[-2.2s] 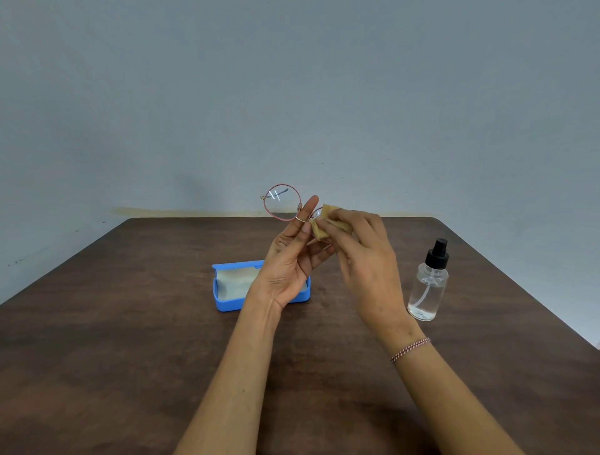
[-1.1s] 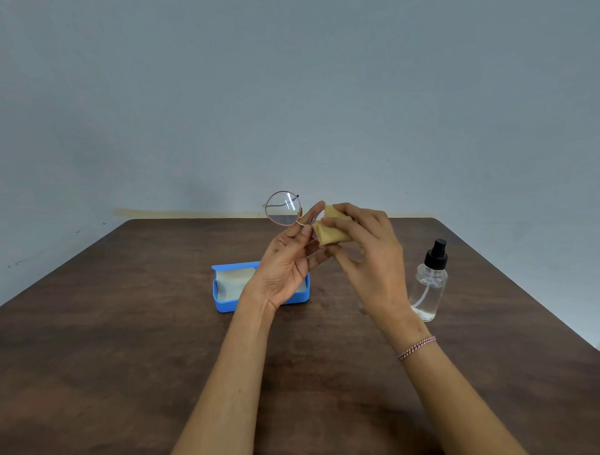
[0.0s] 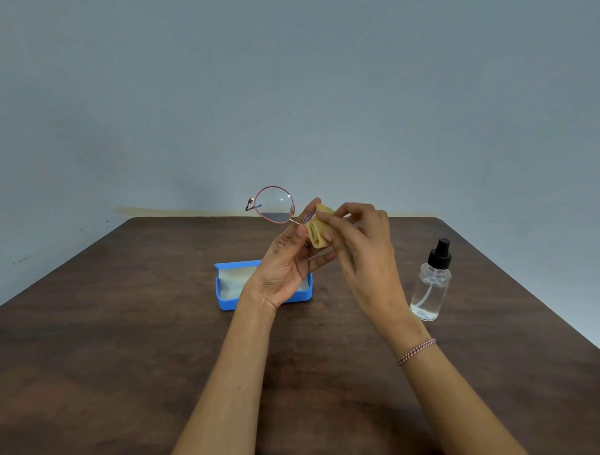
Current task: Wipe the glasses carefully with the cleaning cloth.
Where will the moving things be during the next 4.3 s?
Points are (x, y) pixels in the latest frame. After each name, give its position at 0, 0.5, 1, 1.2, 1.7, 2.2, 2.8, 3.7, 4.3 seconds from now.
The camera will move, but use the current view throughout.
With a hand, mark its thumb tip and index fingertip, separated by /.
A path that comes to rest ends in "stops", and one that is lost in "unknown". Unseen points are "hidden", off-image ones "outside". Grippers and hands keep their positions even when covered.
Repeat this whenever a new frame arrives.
round wire-rim glasses: (297, 220) (303, 224) (299, 223) (302, 225) (303, 226) (300, 225) (309, 226) (290, 221) (286, 223)
yellow cleaning cloth: (320, 226) (327, 224) (326, 224) (329, 226) (351, 218) (319, 227) (333, 222) (313, 227) (320, 228)
left hand: (312, 223)/(325, 203) (320, 229)/(330, 207) (316, 229)/(328, 210) (318, 232)/(330, 212) (322, 231)/(330, 209) (317, 230)/(327, 208) (324, 232)/(333, 211) (311, 225)/(315, 199) (308, 228)/(313, 200)
right hand: (332, 229)/(323, 210) (341, 218)/(346, 216) (328, 234)/(328, 213) (326, 235)/(333, 213) (360, 206)/(361, 207) (327, 237)/(320, 220) (353, 234)/(340, 210) (315, 242)/(296, 227) (332, 238)/(322, 219)

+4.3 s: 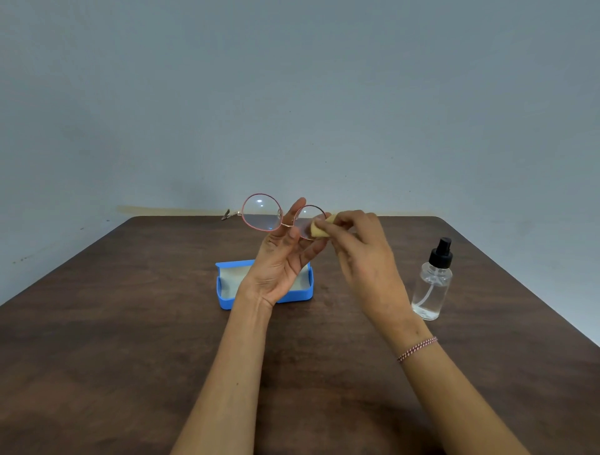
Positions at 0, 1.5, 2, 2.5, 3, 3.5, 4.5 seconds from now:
round wire-rim glasses: (287, 222) (295, 224) (297, 222) (301, 219) (308, 220) (299, 224) (277, 219)
yellow cleaning cloth: (321, 227) (324, 227) (324, 229) (328, 225) (335, 223) (327, 226) (322, 225)
left hand: (309, 227)/(314, 199) (315, 228)/(320, 203) (314, 229)/(318, 204) (313, 228)/(324, 204) (321, 227)/(327, 201) (316, 230)/(325, 208) (296, 225)/(301, 198)
right hand: (333, 237)/(323, 218) (333, 236)/(326, 216) (333, 236)/(324, 220) (333, 236)/(329, 218) (341, 232)/(334, 209) (334, 234)/(327, 212) (335, 235)/(322, 219)

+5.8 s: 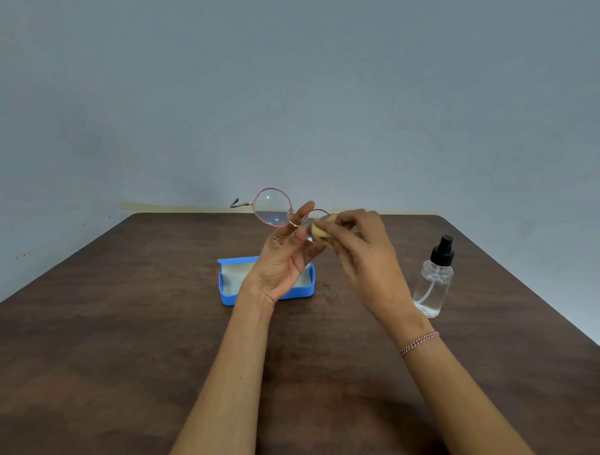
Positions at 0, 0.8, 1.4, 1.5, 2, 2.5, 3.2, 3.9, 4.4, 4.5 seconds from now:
round wire-rim glasses: (295, 221) (303, 223) (312, 219) (313, 219) (317, 219) (325, 220) (301, 231) (317, 237) stops
yellow cleaning cloth: (322, 228) (326, 226) (346, 223) (347, 223) (354, 229) (352, 229) (364, 231) (366, 239) (362, 234) (361, 232)
left hand: (316, 227)/(322, 203) (322, 228)/(329, 205) (320, 228)/(335, 208) (324, 227)/(337, 207) (324, 227)/(337, 206) (329, 224)/(339, 220) (322, 226)/(323, 226) (335, 238)/(344, 235) (333, 239)/(340, 237) (333, 236)/(339, 237)
right hand: (333, 236)/(321, 217) (341, 234)/(331, 211) (339, 223)/(344, 202) (339, 223)/(344, 203) (348, 225)/(345, 223) (361, 238)/(355, 227) (367, 219)/(357, 224) (374, 239)/(377, 234) (377, 235)/(368, 230) (381, 230)/(367, 228)

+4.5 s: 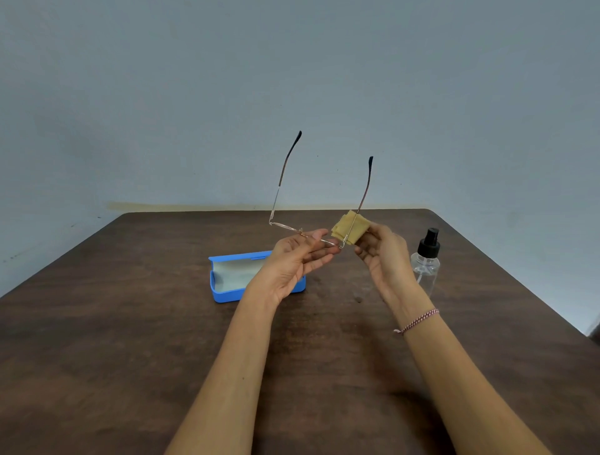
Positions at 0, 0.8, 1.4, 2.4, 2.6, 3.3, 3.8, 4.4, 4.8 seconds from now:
round wire-rim glasses: (306, 234) (310, 233) (315, 233) (307, 243) (306, 237) (305, 231) (306, 232) (299, 234) (306, 246)
yellow cleaning cloth: (350, 227) (346, 232) (364, 215) (389, 189) (388, 196) (354, 219) (357, 219) (339, 232) (387, 199)
left hand: (322, 232)/(328, 232) (327, 235)/(329, 233) (333, 243)/(334, 233) (321, 252)/(331, 247) (320, 249)/(328, 240) (323, 239)/(328, 231) (324, 241)/(329, 234) (320, 241)/(325, 235) (323, 256)/(333, 252)
right hand: (369, 225)/(355, 223) (345, 232)/(344, 229) (366, 215)/(367, 210) (388, 190)/(397, 184) (387, 195)/(393, 192) (354, 221)/(356, 215) (355, 222)/(357, 215) (340, 233)/(342, 226) (384, 200)/(390, 197)

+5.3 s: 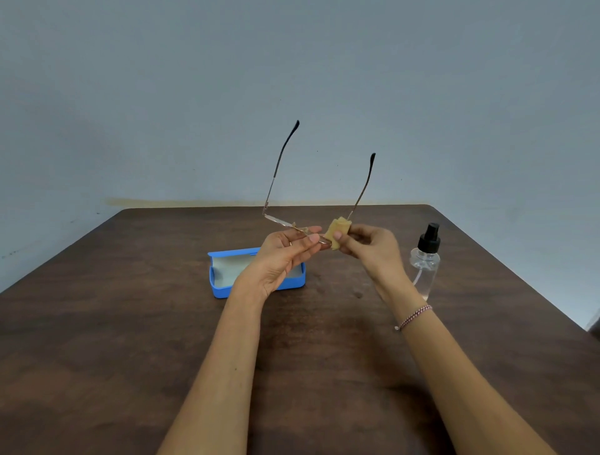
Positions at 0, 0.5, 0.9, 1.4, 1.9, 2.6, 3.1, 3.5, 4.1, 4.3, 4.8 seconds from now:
round wire-rim glasses: (298, 229) (297, 231) (303, 241) (310, 236) (311, 235) (320, 236) (333, 255) (336, 258) (342, 264) (346, 271) (350, 273)
yellow cleaning cloth: (337, 231) (336, 232) (371, 206) (392, 192) (393, 188) (399, 169) (326, 219) (308, 220) (309, 230) (331, 204) (334, 201)
left hand: (317, 239)/(322, 230) (317, 239)/(323, 232) (319, 248)/(328, 246) (308, 234)/(313, 229) (301, 225)/(302, 215) (311, 232)/(309, 221) (326, 253)/(318, 241) (331, 256)/(321, 246) (336, 264)/(332, 255) (342, 270)/(335, 258) (344, 272)/(340, 260)
right hand: (334, 235)/(337, 229) (336, 234)/(338, 227) (370, 204)/(373, 200) (392, 191)/(395, 188) (394, 189)/(401, 184) (395, 180)/(401, 168) (330, 224)/(326, 216) (313, 223)/(307, 218) (314, 231)/(310, 227) (333, 205)/(331, 198) (335, 204)/(335, 197)

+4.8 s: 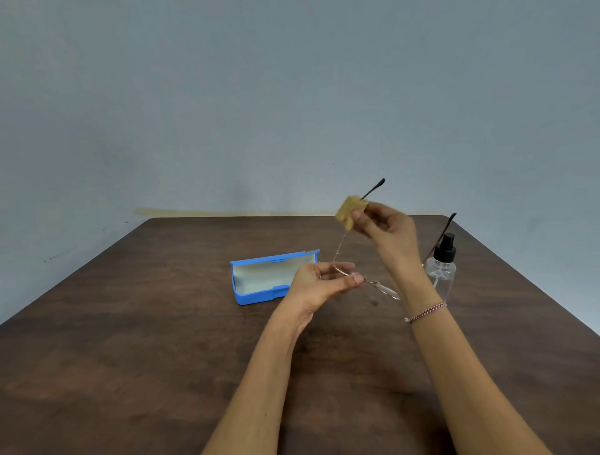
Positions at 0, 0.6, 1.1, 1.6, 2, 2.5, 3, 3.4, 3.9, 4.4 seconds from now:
round wire-rim glasses: (367, 281) (365, 278) (363, 275) (369, 289) (372, 291) (369, 289) (368, 285) stops
yellow cleaning cloth: (351, 211) (337, 225) (327, 245) (359, 201) (378, 186) (354, 209) (339, 230) (333, 245) (338, 233) (344, 228)
right hand: (352, 214)/(351, 207) (339, 228)/(339, 221) (329, 248)/(327, 241) (360, 203)/(360, 196) (373, 193)/(383, 181) (354, 210)/(356, 201) (341, 231)/(340, 225) (334, 248)/(334, 241) (339, 236)/(338, 230) (344, 229)/(345, 224)

